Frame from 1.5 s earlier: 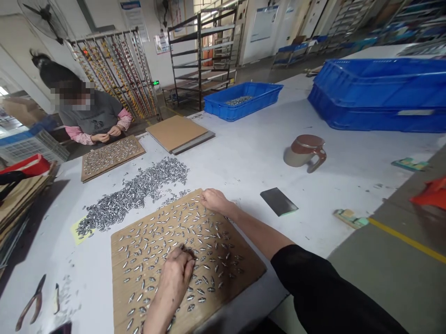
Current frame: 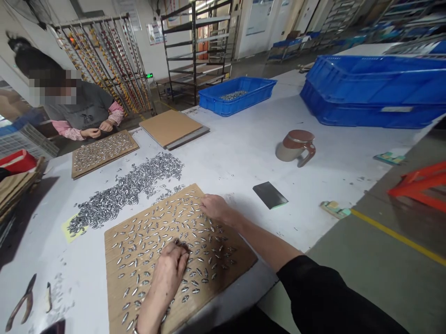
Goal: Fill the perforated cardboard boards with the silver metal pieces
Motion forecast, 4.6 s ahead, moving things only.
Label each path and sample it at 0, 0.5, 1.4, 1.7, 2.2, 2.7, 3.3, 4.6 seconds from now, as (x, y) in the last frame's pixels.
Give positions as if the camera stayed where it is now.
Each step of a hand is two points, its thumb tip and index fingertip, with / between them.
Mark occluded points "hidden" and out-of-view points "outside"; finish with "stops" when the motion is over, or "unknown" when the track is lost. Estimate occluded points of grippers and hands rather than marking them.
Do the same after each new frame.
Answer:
left hand: (186, 252)/(189, 257) (182, 252)/(183, 255) (184, 255)/(186, 260) (183, 256)/(186, 260) (182, 256)/(186, 259) (180, 256)/(183, 261) (175, 256)/(178, 261) (165, 256)/(169, 261)
right hand: (203, 204)/(204, 207) (226, 209)/(225, 212) (221, 208)/(219, 208) (212, 210)/(210, 210) (206, 213)/(205, 215) (203, 212)/(203, 214) (182, 214)/(183, 217) (163, 215)/(164, 217)

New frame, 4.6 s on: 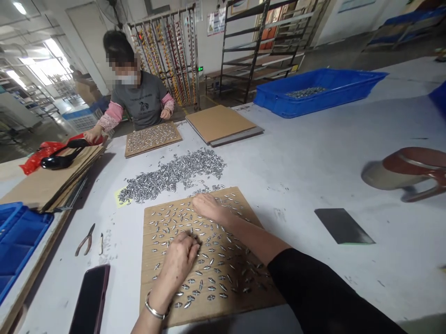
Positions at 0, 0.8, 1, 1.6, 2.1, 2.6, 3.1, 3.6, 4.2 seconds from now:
left hand: (197, 244)/(199, 250) (177, 235)/(180, 241) (173, 223)/(177, 226) (178, 219)/(180, 223) (162, 226)/(163, 227) (162, 241)/(162, 244) (167, 243)/(168, 245) stops

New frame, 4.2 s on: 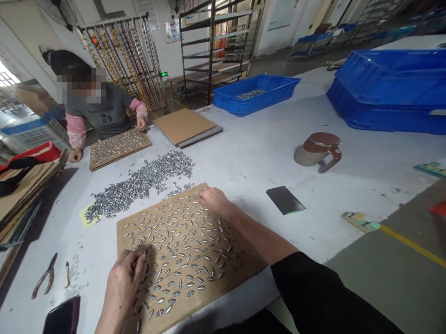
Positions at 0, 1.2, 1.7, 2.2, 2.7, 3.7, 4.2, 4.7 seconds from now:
right hand: (201, 198)/(202, 201) (196, 191)/(196, 194) (204, 188)/(205, 190) (198, 179)/(197, 181) (193, 177)/(193, 178) (189, 175)/(187, 176) (205, 185)/(203, 185) (207, 187)/(206, 190)

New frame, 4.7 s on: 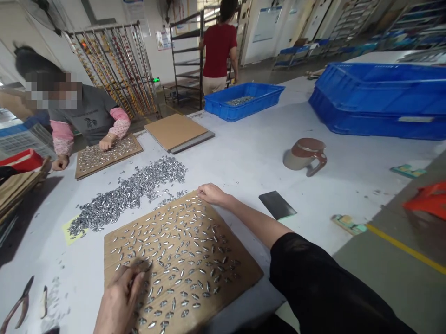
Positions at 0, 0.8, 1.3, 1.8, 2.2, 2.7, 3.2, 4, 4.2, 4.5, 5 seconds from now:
left hand: (141, 273)/(143, 274) outside/(82, 330) outside outside/(90, 331) outside/(93, 333) outside/(87, 333) (92, 330)/(96, 326) outside/(93, 329) outside/(92, 328) outside/(94, 331) outside/(92, 333)
right hand: (201, 194)/(199, 197) (211, 219)/(210, 222) (201, 222)/(203, 225) (198, 225)/(198, 227) (199, 222)/(202, 225) (212, 204)/(212, 207) (209, 217)/(211, 220) (197, 220)/(198, 222) (196, 215)/(199, 217) (193, 216)/(195, 217) (194, 209)/(195, 211)

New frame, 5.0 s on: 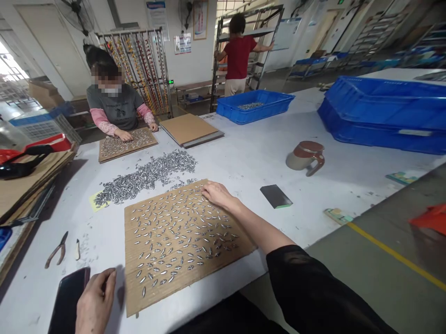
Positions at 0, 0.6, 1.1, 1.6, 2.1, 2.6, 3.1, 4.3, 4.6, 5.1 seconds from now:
handful of silver metal pieces: hidden hidden hidden hidden hidden hidden hidden (131, 174) (111, 193) (148, 297)
left hand: (114, 275)/(115, 274) (115, 272)/(117, 271) (118, 272)/(119, 271) (118, 272)/(119, 271) (119, 270)/(122, 271) (126, 259)/(131, 257) (132, 205)/(135, 203) (134, 169)/(132, 172) (114, 184)/(111, 191) (155, 283)/(152, 289)
right hand: (203, 192)/(203, 195) (196, 195)/(198, 198) (192, 196)/(195, 199) (191, 200)/(194, 202) (199, 208)/(201, 211) (203, 210)/(203, 214) (222, 232)/(220, 234) (248, 221)/(244, 225) (219, 220)/(217, 226) (157, 287)/(158, 291)

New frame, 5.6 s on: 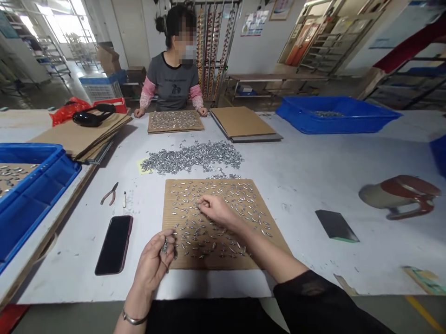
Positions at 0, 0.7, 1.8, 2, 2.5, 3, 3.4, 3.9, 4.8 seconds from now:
handful of silver metal pieces: (165, 246) (157, 247) (171, 247) (170, 250) (166, 246) (166, 247) (168, 249) (176, 249) (180, 251)
left hand: (167, 235)/(171, 233) (158, 234)/(162, 232) (175, 233)/(174, 232) (171, 233)/(169, 239) (170, 235)/(167, 235) (170, 240)/(167, 236) (171, 237)/(171, 234) (179, 237)/(179, 231) (174, 231)/(185, 231)
right hand: (201, 207)/(198, 209) (190, 206)/(187, 208) (197, 203)/(196, 207) (194, 201)/(193, 206) (198, 194)/(198, 198) (192, 195)/(194, 200) (193, 196)/(193, 201) (196, 184)/(195, 188) (182, 244)/(182, 249)

